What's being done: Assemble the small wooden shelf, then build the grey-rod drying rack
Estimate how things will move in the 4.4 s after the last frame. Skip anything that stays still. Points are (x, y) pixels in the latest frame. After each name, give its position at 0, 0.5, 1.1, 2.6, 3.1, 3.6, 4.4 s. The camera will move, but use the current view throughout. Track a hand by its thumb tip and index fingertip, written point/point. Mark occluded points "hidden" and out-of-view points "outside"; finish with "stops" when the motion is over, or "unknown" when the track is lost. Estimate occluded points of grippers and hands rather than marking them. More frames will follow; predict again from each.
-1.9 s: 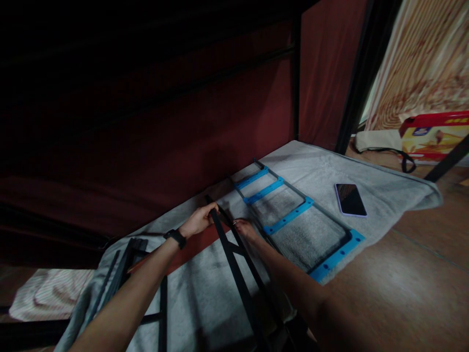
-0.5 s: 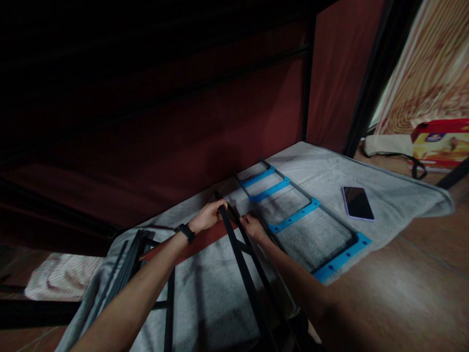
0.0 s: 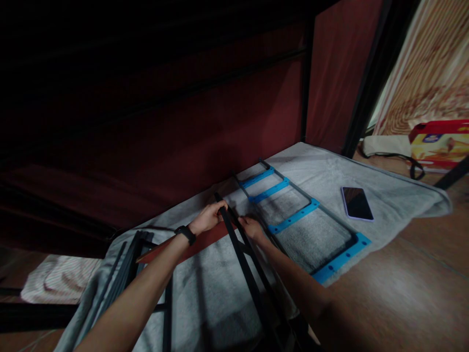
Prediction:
left hand: (224, 218)/(226, 215) (225, 219)/(227, 216) (225, 220)/(227, 217) (228, 221)/(229, 218) (227, 221)/(229, 218) (228, 221)/(230, 218) (221, 229)/(224, 209)
right hand: (240, 219)/(239, 224) (242, 222)/(240, 225) (241, 223)/(240, 227) (242, 225)/(240, 229) (240, 224)/(241, 229) (242, 227)/(241, 229) (251, 226)/(248, 222)

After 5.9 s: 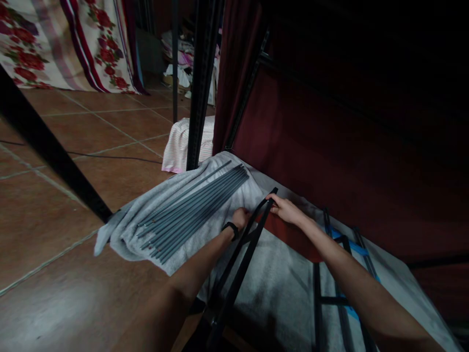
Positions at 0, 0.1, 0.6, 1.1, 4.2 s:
two-tier wooden shelf with black metal frame: (278, 279) (279, 278) (281, 277) (280, 278) (291, 279)
right hand: (272, 210)/(265, 202) (272, 210)/(265, 202) (272, 210)/(265, 202) (271, 211)/(264, 202) (356, 253)/(347, 257)

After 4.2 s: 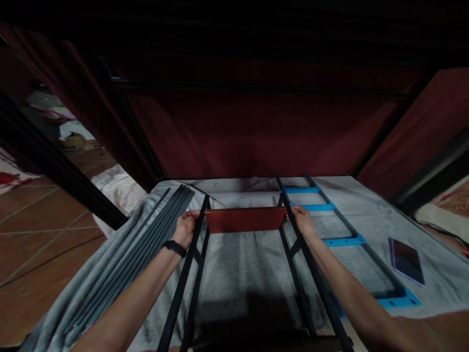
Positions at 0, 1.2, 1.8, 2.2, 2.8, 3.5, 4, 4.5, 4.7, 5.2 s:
two-tier wooden shelf with black metal frame: (248, 266) (250, 269) (247, 266) (248, 277) (261, 209) (244, 254) (241, 261) (251, 257) (252, 257) (242, 255)
left hand: (201, 215)/(202, 213) (201, 214)/(199, 216) (203, 211)/(207, 216) (203, 207)/(202, 214) (117, 80)/(156, 112) (131, 245)/(161, 223) (116, 269)/(148, 236) (130, 266)/(154, 237) (131, 267)/(150, 239) (118, 266)/(130, 243)
right hand: (290, 205)/(289, 211) (290, 208)/(291, 211) (287, 205)/(286, 210) (293, 205)/(294, 208) (385, 110)/(358, 123) (375, 216)/(334, 211) (372, 233)/(334, 219) (371, 236)/(357, 227) (362, 235)/(347, 222) (353, 235)/(335, 221)

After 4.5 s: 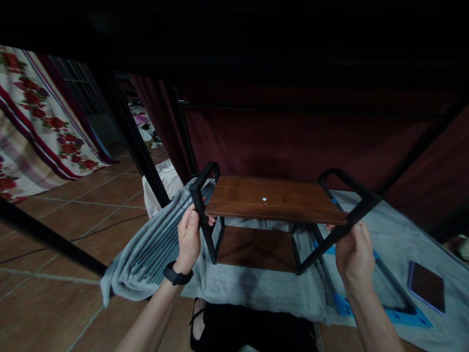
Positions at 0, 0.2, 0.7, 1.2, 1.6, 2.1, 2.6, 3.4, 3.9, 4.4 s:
left hand: (197, 211)/(205, 202) (197, 212)/(204, 202) (190, 211)/(194, 202) (184, 209)/(185, 211) (185, 211)/(186, 209) (187, 211)/(188, 213) (187, 212)/(188, 209) (190, 211)/(190, 209) (187, 211)/(184, 209) (181, 200)/(183, 199)
right hand: (355, 225)/(348, 219) (350, 224)/(341, 216) (343, 224)/(333, 215) (341, 224)/(335, 221) (345, 223)/(344, 231) (346, 222)/(342, 228) (344, 216)/(343, 231) (346, 217)/(345, 232) (347, 219)/(344, 225) (352, 211)/(341, 216)

